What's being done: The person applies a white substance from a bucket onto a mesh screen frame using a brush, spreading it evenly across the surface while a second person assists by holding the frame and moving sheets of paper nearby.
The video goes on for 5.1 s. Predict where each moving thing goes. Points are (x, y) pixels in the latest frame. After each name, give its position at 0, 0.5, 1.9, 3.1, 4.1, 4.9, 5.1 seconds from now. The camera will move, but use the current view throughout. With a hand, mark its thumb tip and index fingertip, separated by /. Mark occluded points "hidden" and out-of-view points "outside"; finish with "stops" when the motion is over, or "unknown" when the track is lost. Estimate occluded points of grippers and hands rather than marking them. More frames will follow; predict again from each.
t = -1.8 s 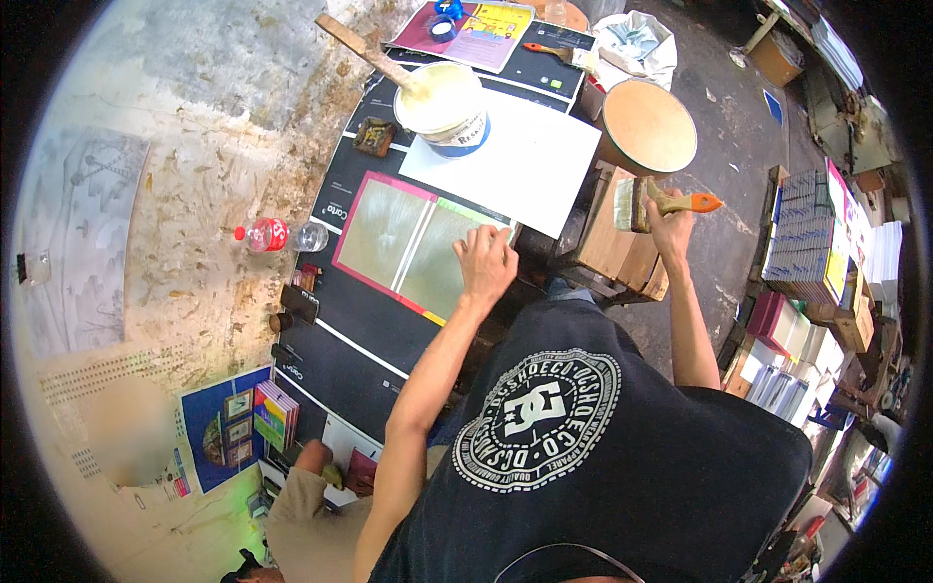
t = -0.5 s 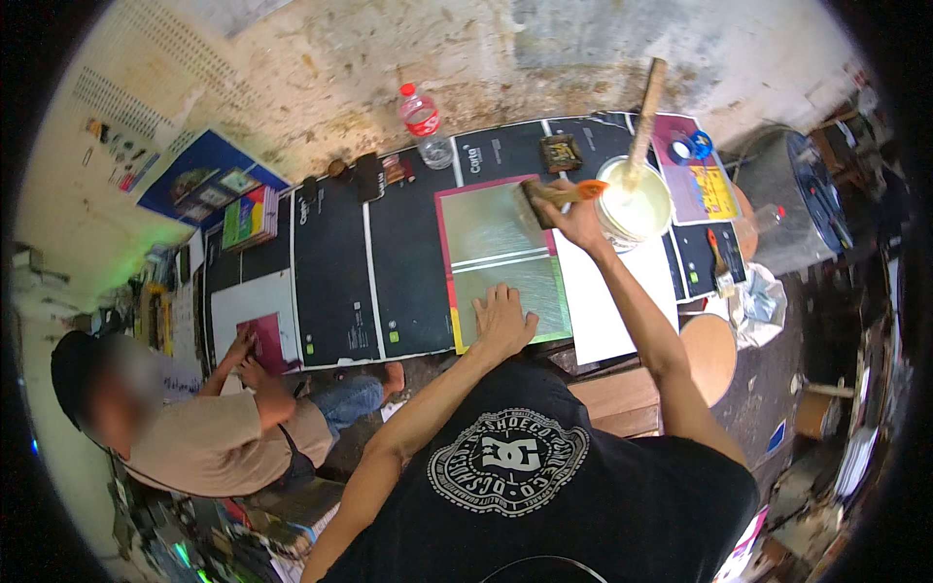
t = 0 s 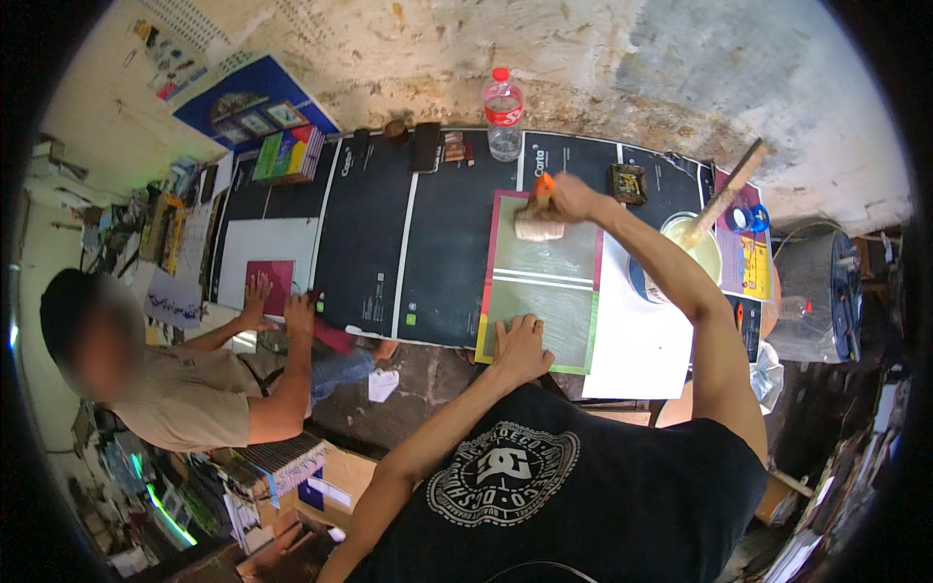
wide brush with orange-tipped handle: (541, 208) (509, 150) (643, 163) (411, 250) (518, 285) (489, 331) (479, 334)
left hand: (548, 355)/(537, 327) (544, 357)/(539, 329) (535, 348)/(531, 324) (590, 229)/(580, 220) (608, 234)/(590, 227) (595, 237)/(581, 243) (589, 237)/(575, 243)
right hand: (537, 213)/(543, 200) (504, 170)/(509, 154) (630, 167)/(635, 155) (427, 260)/(417, 240) (519, 291)/(522, 266) (492, 335)/(491, 308) (478, 341)/(474, 322)

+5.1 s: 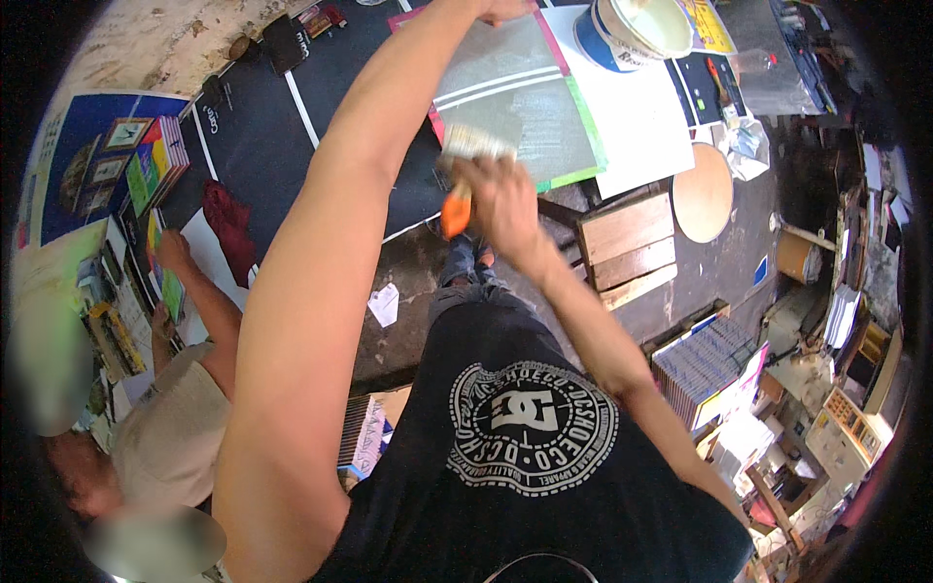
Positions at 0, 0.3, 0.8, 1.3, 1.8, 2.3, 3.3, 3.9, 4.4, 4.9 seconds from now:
wide brush with orange-tipped handle: (466, 175) (494, 175) (487, 261) (509, 241) (465, 236) (574, 200) (574, 131) (525, 61) (522, 15) outside
left hand: (530, 26)/(513, 42) (535, 28)/(518, 44) (529, 35)/(513, 49) (527, 39)/(511, 51) (527, 39)/(513, 47) (473, 227)/(466, 190) (477, 208)/(460, 173) (521, 176)/(480, 144) stops
right hand: (469, 183)/(453, 163) (500, 180)/(487, 145) (494, 264)/(479, 244) (512, 242)/(498, 219) (468, 241)/(451, 222) (544, 196)/(553, 192) (575, 122)/(578, 127) (516, 59)/(528, 63) (514, 10)/(523, 15) outside

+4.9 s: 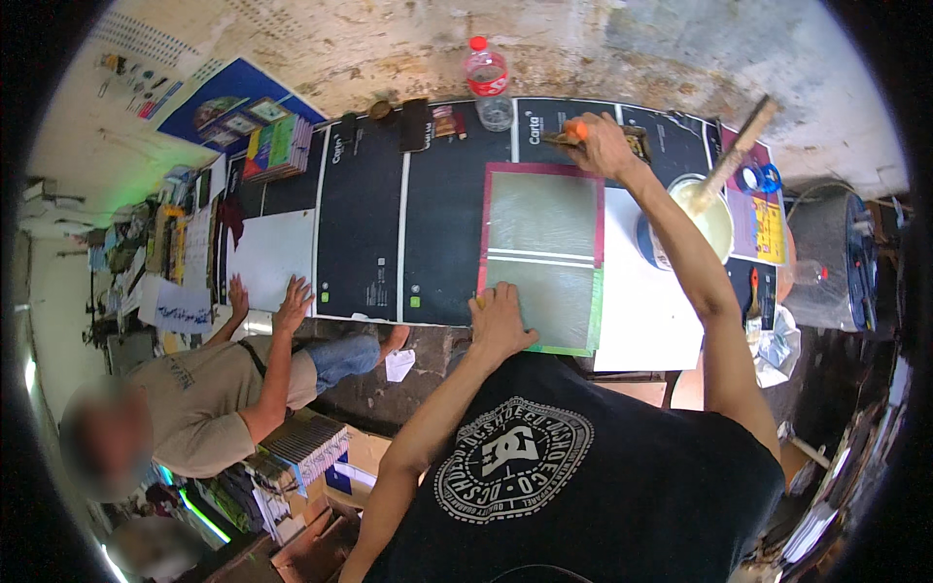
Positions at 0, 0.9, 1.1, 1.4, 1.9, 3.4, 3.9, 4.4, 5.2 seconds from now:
wide brush with orange-tipped handle: (566, 137) (551, 158) (553, 234) (674, 291) (518, 250) (635, 278) (675, 419) (772, 295) (712, 208)
gray book cover with colorful border: (541, 258) (541, 258) (541, 258) (536, 256) (531, 257) (543, 254) (446, 234) (367, 253) (277, 257)
left hand: (531, 332)/(509, 290) (495, 252)/(479, 242) (496, 238)/(484, 235) (499, 237)/(488, 236) (562, 352)/(569, 318) (499, 223)/(499, 231) (394, 217)/(398, 220) (329, 238)/(321, 242) (377, 271)/(366, 258)
right hand: (558, 156)/(561, 143) (524, 166)/(537, 158) (545, 228)/(561, 235) (664, 277)/(672, 285) (511, 250)/(524, 251) (616, 270)/(624, 270) (681, 409)/(684, 410) (770, 302)/(766, 302) (711, 190)/(715, 204)

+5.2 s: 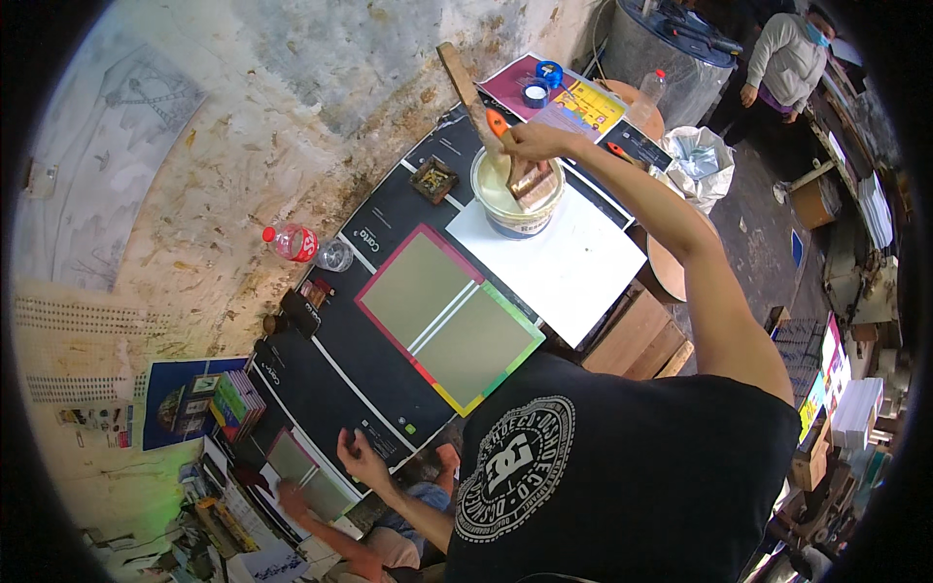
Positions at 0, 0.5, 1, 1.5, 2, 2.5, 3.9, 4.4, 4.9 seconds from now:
wide brush with orange-tipped handle: (518, 157) (474, 180) (460, 255) (555, 292) (521, 291) (422, 290) (432, 288) (486, 295) (532, 327)
left hand: (356, 434)/(344, 431) (461, 390)/(422, 364) (486, 406)/(437, 360) stops
right hand: (500, 148)/(518, 150) (466, 196)/(454, 172) (455, 267)/(463, 261) (531, 291)/(552, 299) (491, 300)/(507, 299) (420, 298)/(422, 283) (437, 284)/(447, 277) (470, 305)/(481, 296) (513, 326)/(528, 328)

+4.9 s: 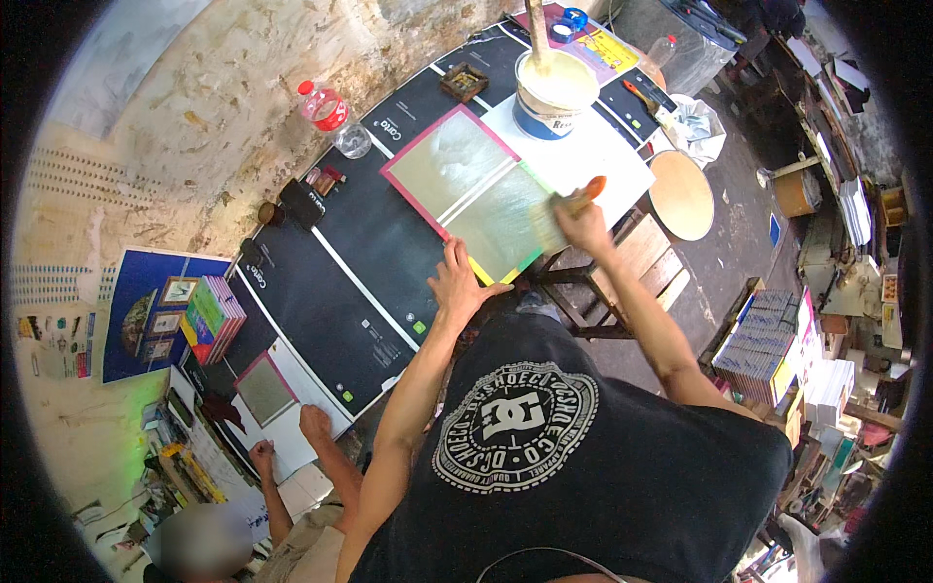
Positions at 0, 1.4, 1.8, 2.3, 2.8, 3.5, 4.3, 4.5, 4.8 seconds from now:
wide brush with orange-tipped handle: (567, 208) (481, 139) (433, 125) (406, 166) (383, 117) (457, 81) (540, 149) (528, 166) (611, 182)
left hand: (509, 289)/(459, 240) (507, 297)/(458, 245) (503, 300)/(459, 249) (505, 302)/(463, 251) (502, 301)/(462, 251) (492, 305)/(456, 254) (506, 296)/(457, 247) (505, 295)/(460, 247) (509, 289)/(463, 243)
right hand: (550, 204)/(561, 211) (482, 145)/(486, 133) (440, 132)/(436, 120) (404, 173)/(401, 165) (392, 142)/(391, 132) (451, 99)/(456, 91) (521, 147)/(530, 153) (520, 164)/(528, 169) (585, 175)/(590, 180)

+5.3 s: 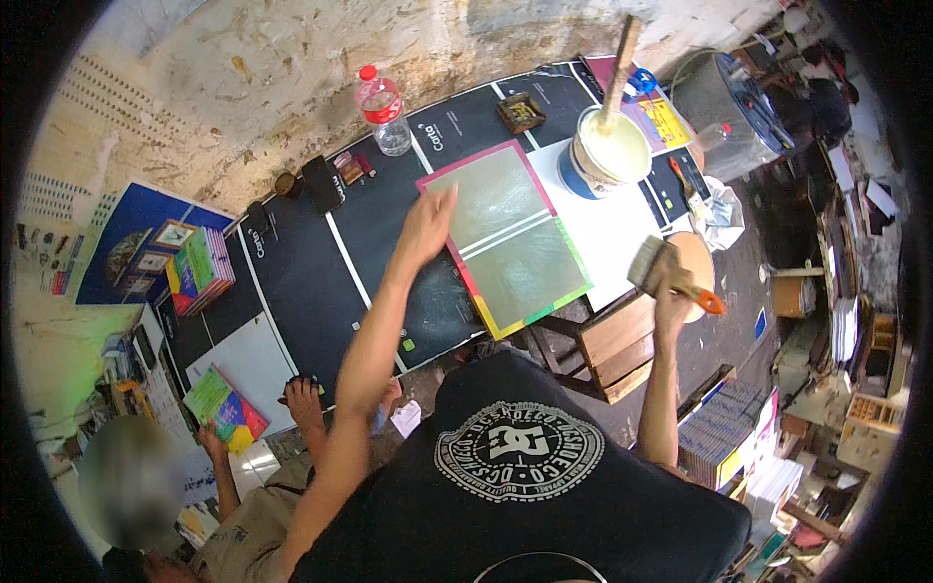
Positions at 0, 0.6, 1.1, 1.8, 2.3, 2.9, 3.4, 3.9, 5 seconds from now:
wide brush with orange-tipped handle: (669, 275) (414, 268) (459, 228) (481, 266) (488, 265) (493, 334) (520, 350) (515, 349) (527, 316)
left hand: (457, 199)/(455, 209) (522, 171)/(492, 190) (526, 167)/(507, 172) (526, 163)/(498, 174) (529, 170)/(500, 165) (532, 171)/(504, 166) (527, 172)/(500, 170) (530, 174)/(503, 168) (534, 170)/(501, 166)
right hand: (654, 269)/(655, 271) (429, 267)/(408, 248) (457, 245)/(440, 221) (479, 279)/(465, 263) (499, 283)/(484, 262) (498, 341)/(478, 322) (524, 356)/(501, 342) (517, 341)/(497, 328) (537, 329)/(518, 315)

